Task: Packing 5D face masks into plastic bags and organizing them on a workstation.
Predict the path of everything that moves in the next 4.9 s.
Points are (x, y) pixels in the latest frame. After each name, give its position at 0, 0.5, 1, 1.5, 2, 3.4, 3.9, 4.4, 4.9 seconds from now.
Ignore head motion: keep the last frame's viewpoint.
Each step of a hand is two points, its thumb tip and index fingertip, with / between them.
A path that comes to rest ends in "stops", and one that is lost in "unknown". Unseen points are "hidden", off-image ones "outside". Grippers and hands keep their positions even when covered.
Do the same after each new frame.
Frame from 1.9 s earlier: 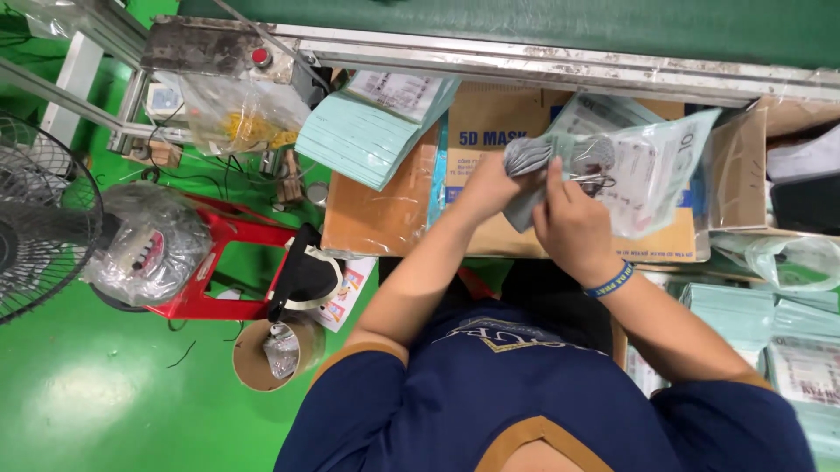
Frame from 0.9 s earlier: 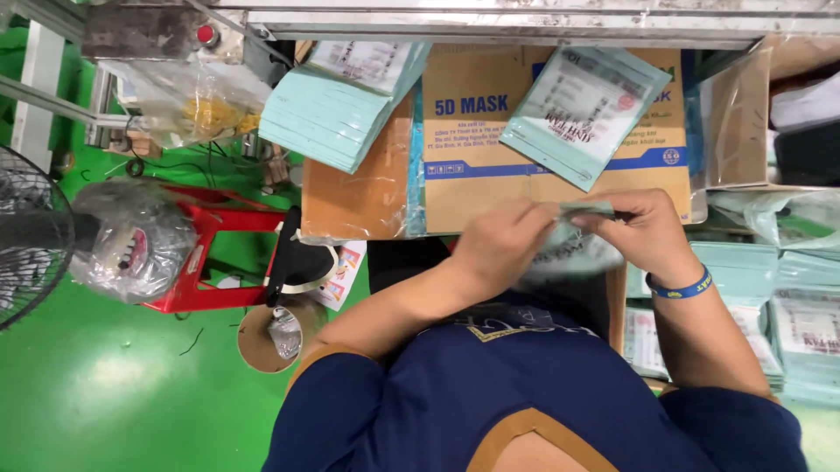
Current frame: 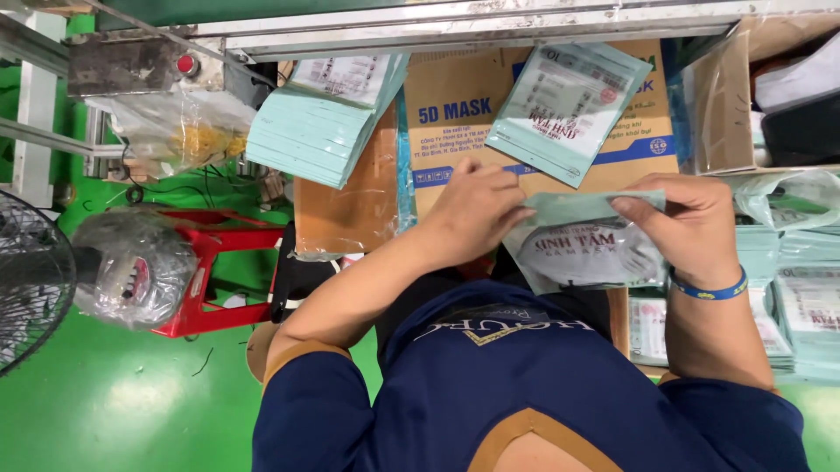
stack of grey face masks: (587, 252) (596, 253) (751, 132) hidden hidden hidden hidden hidden hidden
mint-green printed plastic bag: (587, 241) (596, 241) (775, 84) hidden hidden hidden hidden hidden hidden
stack of grey face masks: hidden outside outside outside (530, 12) (499, 178) (521, 216) (513, 212) (503, 156)
mint-green printed plastic bag: (570, 111) (570, 111) (570, 111) (570, 111) (570, 111) (570, 111) (571, 92) (563, 111) (578, 138)
left hand: (529, 218)/(517, 210) (541, 229)/(534, 217) (542, 139)/(536, 124) outside (533, 96)/(521, 56) (490, 221)/(488, 158) (522, 214)/(542, 153) (503, 212)/(520, 194) (513, 159)/(514, 149)
right hand: (621, 205)/(621, 205) (617, 216)/(618, 216) (689, 157)/(686, 142) (749, 105)/(763, 86) (517, 119)/(530, 80) (505, 208)/(506, 184) (553, 160)/(557, 155) (564, 127)/(546, 125) (505, 190)/(507, 139)

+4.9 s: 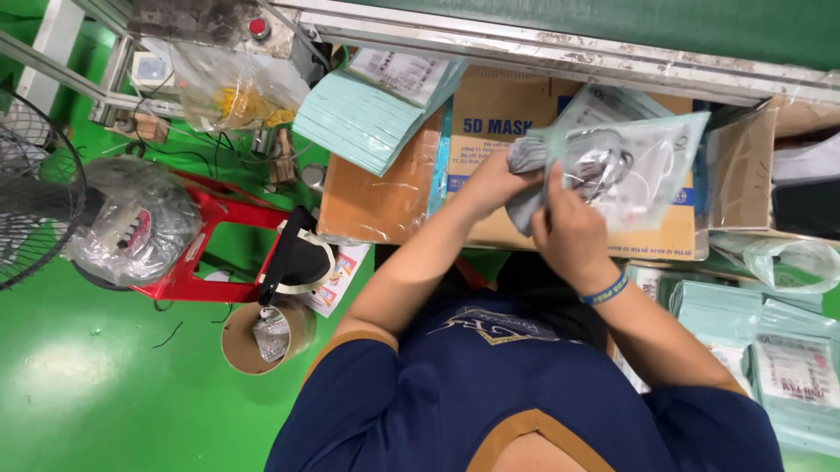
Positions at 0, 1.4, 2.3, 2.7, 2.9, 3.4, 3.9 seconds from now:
stack of grey face masks: (558, 170) (600, 269) (631, 209) hidden hidden hidden hidden
mint-green printed plastic bag: (627, 168) (596, 260) (626, 192) hidden hidden hidden hidden
stack of grey face masks: outside outside outside outside outside (614, 32) (546, 185)
left hand: (551, 180)/(552, 171) (546, 242)/(538, 235) (576, 178)/(571, 148) (446, 8)/outside outside (621, 45)/(599, 35) (535, 222)/(537, 154)
right hand: (544, 206)/(559, 157) (620, 236)/(619, 233) (655, 226)/(655, 215) (821, 169)/(807, 163) (772, 211)/(759, 217) (544, 130)/(611, 46) (544, 203)/(562, 166)

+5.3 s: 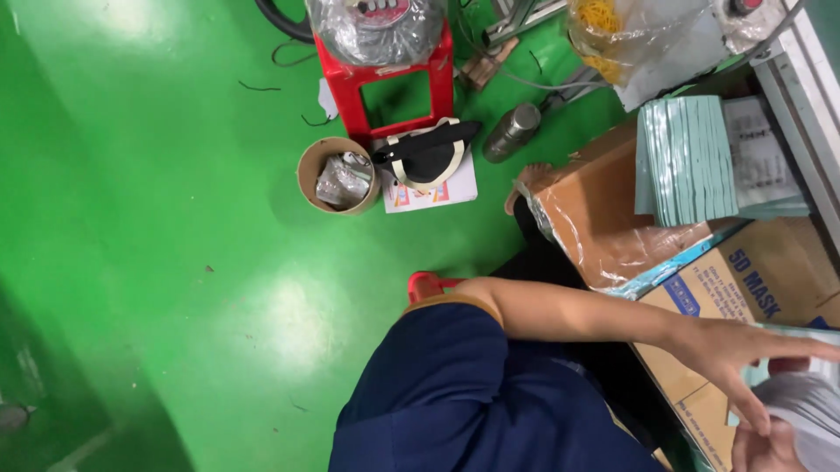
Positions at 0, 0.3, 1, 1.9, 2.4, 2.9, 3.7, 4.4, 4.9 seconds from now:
stack of grey face masks: (803, 413) outside (709, 420) outside outside outside outside outside outside
mint-green printed plastic bag: (794, 344) (794, 344) (803, 392) outside (792, 407) outside outside outside outside
left hand: (760, 425)/(827, 375) (737, 448)/(785, 440) (668, 393)/(716, 368) (732, 362)/(765, 356) (705, 335)/(708, 342) (686, 414)/(693, 401) outside (812, 465)/(832, 458) outside

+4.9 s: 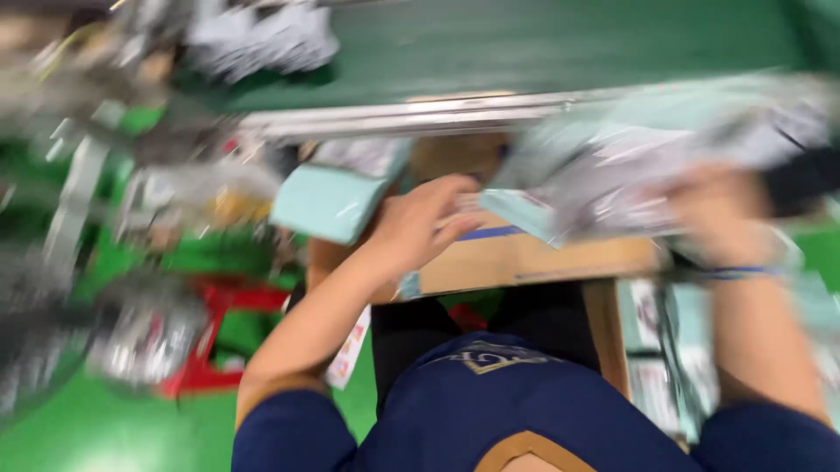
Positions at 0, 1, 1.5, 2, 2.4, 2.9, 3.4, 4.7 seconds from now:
stack of grey face masks: (289, 37) (411, 1) (484, 170) (430, 232) (449, 233) (439, 229) (452, 246) (473, 257)
mint-green printed plastic bag: (525, 197) (525, 197) (525, 197) (525, 197) (525, 197) (525, 197) (525, 197) (536, 174)
left hand: (478, 224)/(472, 186) (426, 19)/outside (462, 190)/(433, 123) (450, 244)/(448, 210) (466, 232)/(484, 215) (446, 258)/(446, 198) (461, 258)/(463, 227) (473, 252)/(474, 224)
right hand: (607, 230)/(602, 221) (562, 170)/(559, 164) (504, 200)/(505, 176) (519, 257)/(518, 249) (472, 217)/(483, 211) (494, 262)/(489, 231) (485, 260)/(479, 228) (523, 223)/(529, 219)

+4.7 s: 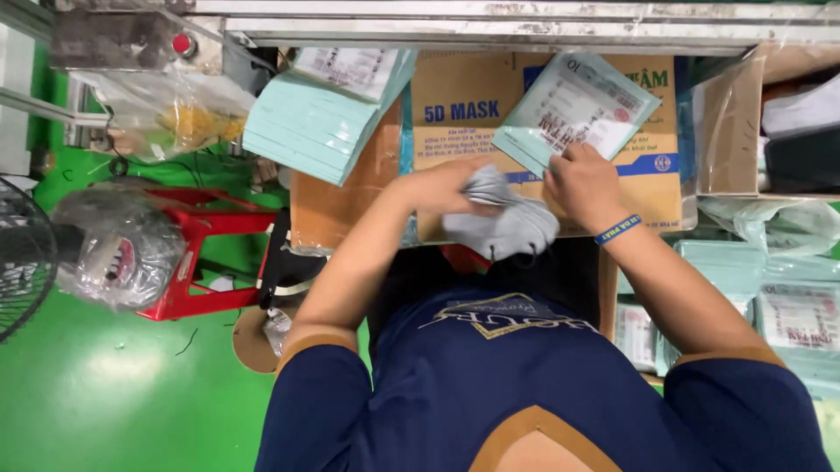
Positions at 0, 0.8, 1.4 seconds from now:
stack of grey face masks: (503, 220) (522, 177) (558, 198)
mint-green printed plastic bag: (576, 115) (586, 154) (544, 210)
left hand: (490, 203)/(493, 170) (507, 180)/(513, 155) (517, 207)/(540, 204)
right hand: (549, 172)/(556, 167) (578, 156)/(566, 138) (509, 262)/(497, 219)

